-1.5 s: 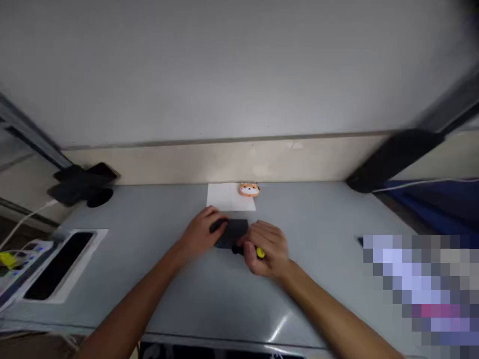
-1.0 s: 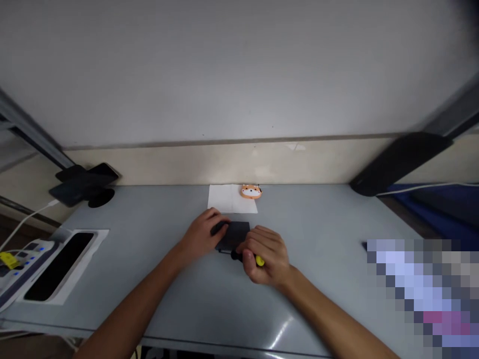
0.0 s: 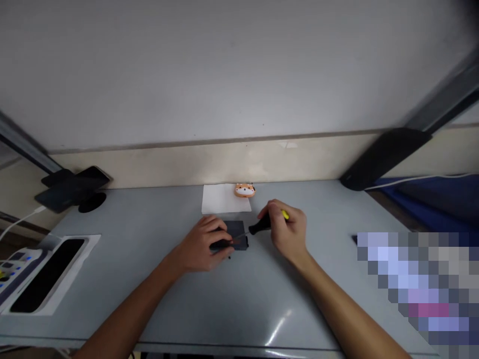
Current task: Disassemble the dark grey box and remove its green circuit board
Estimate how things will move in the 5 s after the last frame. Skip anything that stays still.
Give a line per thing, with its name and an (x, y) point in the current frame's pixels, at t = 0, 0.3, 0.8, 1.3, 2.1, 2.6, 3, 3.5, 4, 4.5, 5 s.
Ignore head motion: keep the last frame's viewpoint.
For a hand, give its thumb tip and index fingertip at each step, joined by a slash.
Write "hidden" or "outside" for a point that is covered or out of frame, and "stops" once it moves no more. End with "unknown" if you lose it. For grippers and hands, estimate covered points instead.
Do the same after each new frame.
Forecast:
black and yellow screwdriver: (260, 225) (260, 230) (252, 233) (265, 216) (278, 206) (279, 206) (264, 217) (265, 215) (242, 217) (268, 214) (254, 214)
dark grey box cover with red lettering: (231, 235) (231, 235) (230, 236) (231, 235) (227, 235) (229, 235) (214, 246) (214, 258) (233, 255) stops
small black screw: hidden hidden hidden hidden hidden hidden (241, 224) (241, 224) (241, 224) (241, 224) (226, 221)
left hand: (232, 248)/(233, 243) (225, 238)/(227, 237) (225, 239)/(228, 238) (229, 236)/(232, 241) (214, 203)/(214, 205) (224, 235)/(221, 224) (209, 227)/(222, 226) (219, 237)/(225, 233) (205, 222)/(211, 219) (207, 224)/(212, 216) (227, 227)/(229, 217)
right hand: (269, 205)/(261, 222) (263, 206)/(259, 225) (256, 208)/(252, 227) (279, 198)/(268, 211) (293, 190)/(282, 199) (295, 192)/(282, 200) (274, 200)/(265, 213) (276, 200)/(267, 212) (248, 209)/(243, 216) (277, 195)/(270, 208) (265, 199)/(257, 210)

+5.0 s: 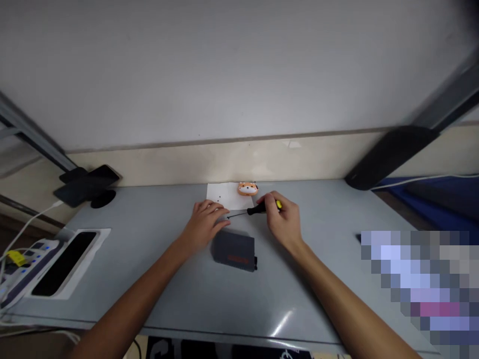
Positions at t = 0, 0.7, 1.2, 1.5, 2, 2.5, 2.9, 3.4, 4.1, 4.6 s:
black and yellow screwdriver: (255, 210) (258, 208) (285, 201) (282, 219) (282, 256) (283, 243) (307, 236) (259, 215) (265, 210) (247, 225)
dark grey box cover with red lettering: (235, 250) (235, 250) (235, 250) (235, 250) (238, 241) (243, 235) (265, 229) (257, 229) (275, 226) (275, 226)
small black screw: (228, 217) (221, 204) (216, 196) stops
left hand: (230, 223)/(231, 214) (219, 196)/(217, 197) (221, 245)/(227, 220) (222, 271)/(233, 230) (225, 260)/(233, 228) (224, 252)/(229, 220) (216, 242)/(225, 218) (225, 246)/(230, 220) (223, 245)/(229, 219) (219, 245)/(231, 220)
right hand: (266, 195)/(258, 206) (267, 194)/(260, 205) (300, 186)/(287, 197) (281, 187)/(278, 204) (251, 224)/(257, 241) (247, 232)/(258, 237) (270, 216)/(287, 223) (257, 196)/(260, 200) (273, 195)/(276, 198) (241, 224)/(244, 222)

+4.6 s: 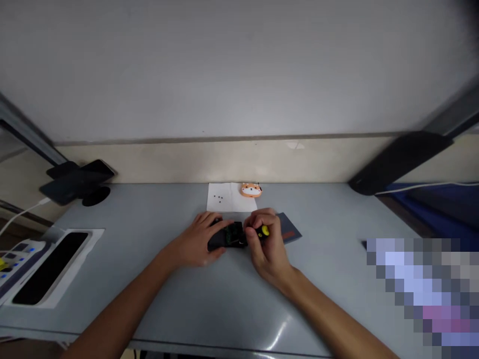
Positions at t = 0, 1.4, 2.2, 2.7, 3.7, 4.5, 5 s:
black and yellow screwdriver: (256, 232) (311, 200) hidden hidden hidden hidden hidden
dark grey box cover with red lettering: (284, 229) (284, 229) (268, 230) (260, 230) (259, 228) stops
dark grey box base tray: (223, 237) (221, 235) (227, 233) (227, 233) (224, 227) stops
green circuit board: (234, 234) (230, 234) (233, 232) (233, 232) (247, 270) (245, 266) (245, 266)
left hand: (222, 250)/(235, 223) (240, 201)/(239, 205) (238, 247)/(242, 222) (236, 242)/(242, 222) (258, 301)/(260, 266) (208, 226)/(211, 229) (207, 224)/(207, 230)
right hand: (249, 230)/(254, 229) (298, 192)/(299, 195) (267, 215)/(264, 214) (261, 222)/(256, 216) (261, 218)/(258, 213) stops

